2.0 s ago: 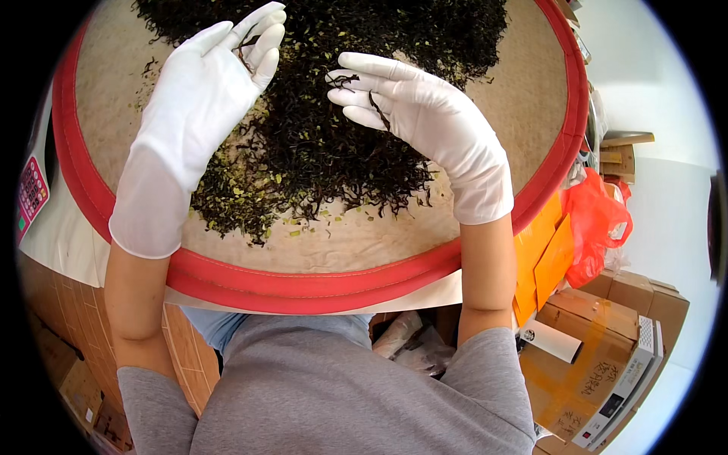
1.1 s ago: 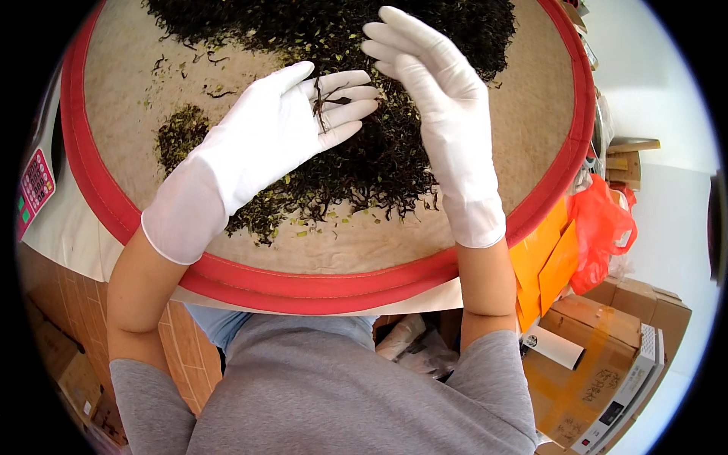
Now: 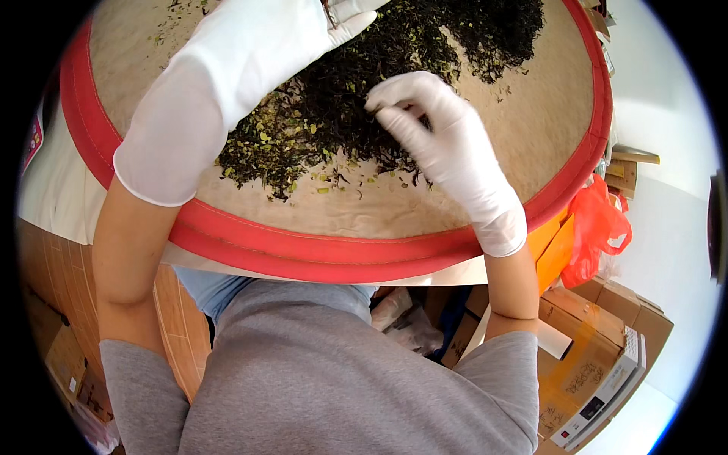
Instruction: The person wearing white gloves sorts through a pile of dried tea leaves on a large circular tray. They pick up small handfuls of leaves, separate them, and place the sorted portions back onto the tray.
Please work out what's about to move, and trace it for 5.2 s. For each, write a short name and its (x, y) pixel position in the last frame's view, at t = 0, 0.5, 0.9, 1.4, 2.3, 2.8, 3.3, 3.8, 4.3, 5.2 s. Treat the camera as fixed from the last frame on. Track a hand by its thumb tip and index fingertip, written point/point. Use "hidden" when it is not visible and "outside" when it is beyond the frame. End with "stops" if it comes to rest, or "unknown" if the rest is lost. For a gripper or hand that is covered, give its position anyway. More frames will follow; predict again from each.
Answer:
bunch of brown tea stems: (329, 13) (349, 43) (365, 68) (331, 18) (331, 16) (324, 11) stops
left hand: outside (352, 6)/(395, 28) (372, 30)/(412, 58) outside/(383, 1) outside outside stops
right hand: (380, 114)/(378, 105) (444, 67)/(418, 47) (507, 53)/(494, 30) (475, 115)/(469, 106) (447, 124)/(455, 80) (420, 99)/(431, 70) (464, 91)/(457, 63) (442, 101)/(438, 79) (406, 122)/(419, 108) (478, 92)/(445, 85)

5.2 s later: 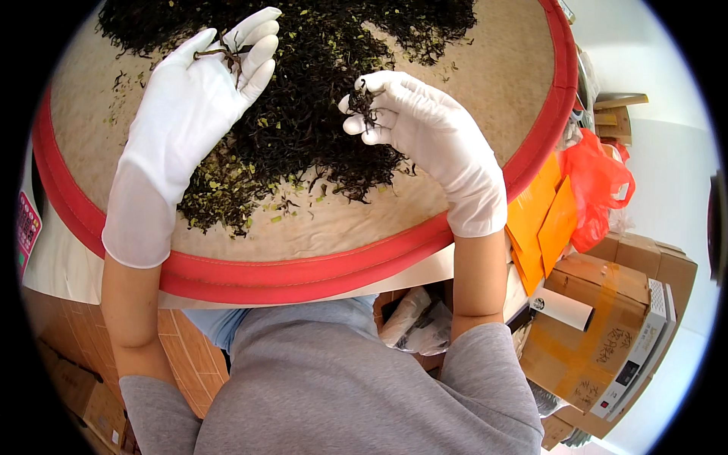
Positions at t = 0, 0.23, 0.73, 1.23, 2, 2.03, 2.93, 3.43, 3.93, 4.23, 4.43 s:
bunch of brown tea stems: (230, 56) (230, 55) (235, 57) (298, 107) (287, 102) (286, 103) (289, 109) (248, 74) stops
left hand: (215, 31)/(275, 12) (216, 31)/(275, 13) (222, 33)/(278, 17) (282, 65)/(325, 83) (271, 60)/(320, 70) (272, 60)/(317, 72) (283, 64)/(321, 75) (235, 40)/(285, 28) (239, 43)/(288, 32) (235, 41)/(284, 27) (235, 41)/(284, 27)
right hand: (394, 80)/(360, 85) (378, 90)/(349, 87) (374, 90)/(363, 79) (335, 82)/(326, 60) (324, 107)/(318, 95) (317, 115)/(313, 101) (335, 81)/(331, 78) (365, 108)/(354, 94) (322, 127)/(323, 113) (328, 102)/(333, 91) (370, 67)/(353, 73)

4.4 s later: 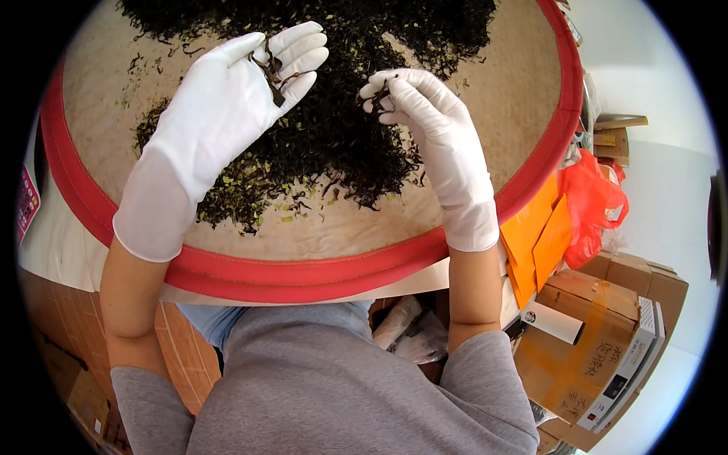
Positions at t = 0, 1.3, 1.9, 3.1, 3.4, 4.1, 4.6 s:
bunch of brown tea stems: (272, 72) (236, 47) (242, 53) (256, 64) (257, 66) (293, 98) (282, 86)
dark tea stem: hidden hidden hidden (366, 79) (373, 87) (377, 67) (380, 52)
left hand: (264, 38)/(313, 30) (220, 17)/outside (227, 22)/(280, 3) (245, 31)/(298, 22) (246, 30)/(297, 22) (283, 51)/(325, 58) (277, 42)/(328, 51)
right hand: (394, 80)/(377, 84) (368, 207)/(331, 197) (381, 102)/(380, 86) (380, 64)/(347, 72) (375, 70)/(360, 80) (334, 74)/(324, 60) (385, 40)/(361, 48)

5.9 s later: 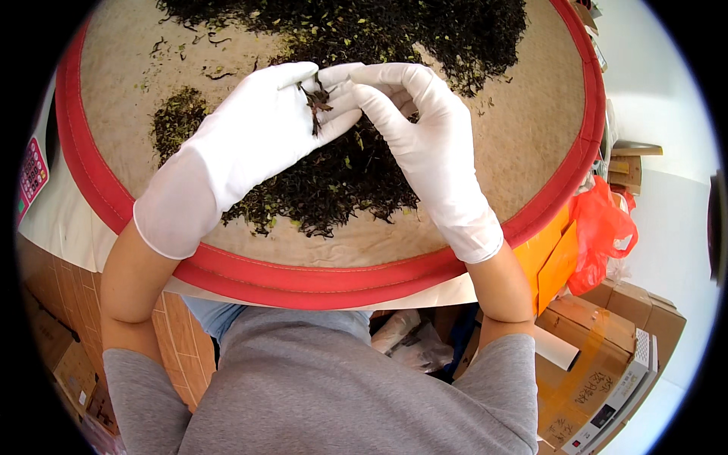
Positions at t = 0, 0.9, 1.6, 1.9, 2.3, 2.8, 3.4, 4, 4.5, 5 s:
bunch of brown tea stems: (317, 102) (281, 60) (325, 102) (294, 66) (279, 56) (281, 62) (279, 61) (283, 63) (289, 58) (296, 66)
dark twisted tea sprig: hidden hidden hidden hidden hidden hidden hidden hidden (350, 115) (367, 111)
left hand: (312, 65)/(350, 70) (275, 26)/(327, 20) (323, 56)/(375, 76) (287, 28)/(339, 32) (267, 22)/(319, 14) (267, 18)/(316, 12) (265, 15)/(316, 8) (271, 19)/(322, 13) (277, 25)/(326, 20) (288, 29)/(341, 32)
right hand: (358, 95)/(361, 80) (357, 121)/(354, 111) (407, 74)/(397, 55) (377, 130)/(363, 121) (367, 162)/(359, 138) (339, 181)/(337, 167) (393, 125)/(393, 102) (333, 148)/(338, 143) (350, 129)/(354, 118) (370, 115)/(371, 102)

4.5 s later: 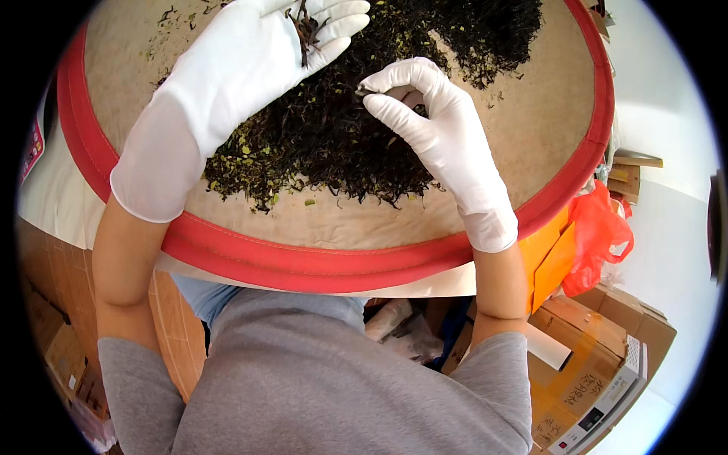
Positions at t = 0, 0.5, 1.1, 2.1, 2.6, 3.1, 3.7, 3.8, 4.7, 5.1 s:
bunch of brown tea stems: (305, 31) (312, 40) (327, 58) (345, 89) (289, 16) (298, 24) (290, 21) (287, 20) (293, 27) (300, 38)
dark twisted tea sprig: (364, 92) (383, 90) (403, 89) (403, 78) hidden hidden hidden hidden hidden hidden
left hand: outside (307, 2)/(361, 10) (329, 15)/(377, 32) (355, 43)/(391, 65) outside outside outside outside outside (297, 2)/(343, 3)
right hand: (364, 106)/(368, 96) (386, 93)/(388, 81) (403, 76)/(392, 77) (407, 72)/(385, 51) (371, 100)/(368, 80) (329, 130)/(322, 108) (462, 94)/(464, 84) (449, 96)/(451, 85) (401, 100)/(398, 92) (404, 90)/(400, 98)

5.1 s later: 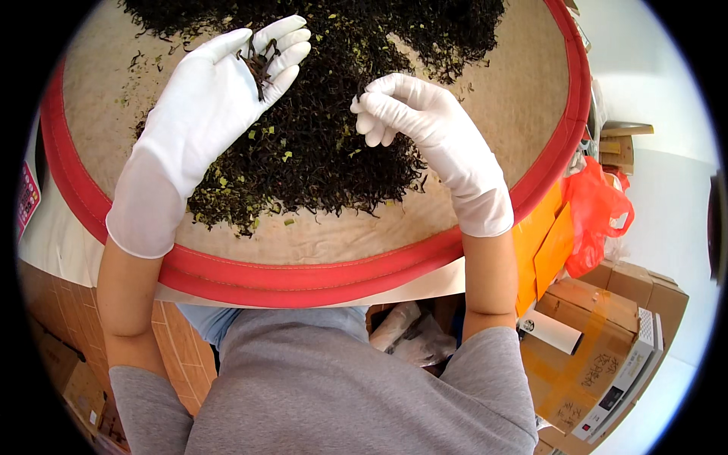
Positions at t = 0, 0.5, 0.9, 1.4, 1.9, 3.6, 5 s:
bunch of brown tea stems: (258, 66) (276, 86) (295, 110) (286, 118) (297, 114) (292, 93) (257, 67)
thin tea stem with leaf: (358, 99) (373, 86) (340, 95) (337, 90) (326, 93) hidden hidden
left hand: (249, 32)/(294, 25) (282, 44)/(325, 50) (325, 66)/(350, 79) (319, 74)/(342, 80) (310, 72)/(349, 86) (305, 53)/(340, 60) (260, 31)/(301, 20)
right hand: (361, 101)/(360, 109) (371, 95)/(371, 95) (347, 114)/(346, 123) (350, 103)/(352, 110) (346, 98)/(348, 110) (331, 98)/(334, 104) (363, 107)/(355, 111)

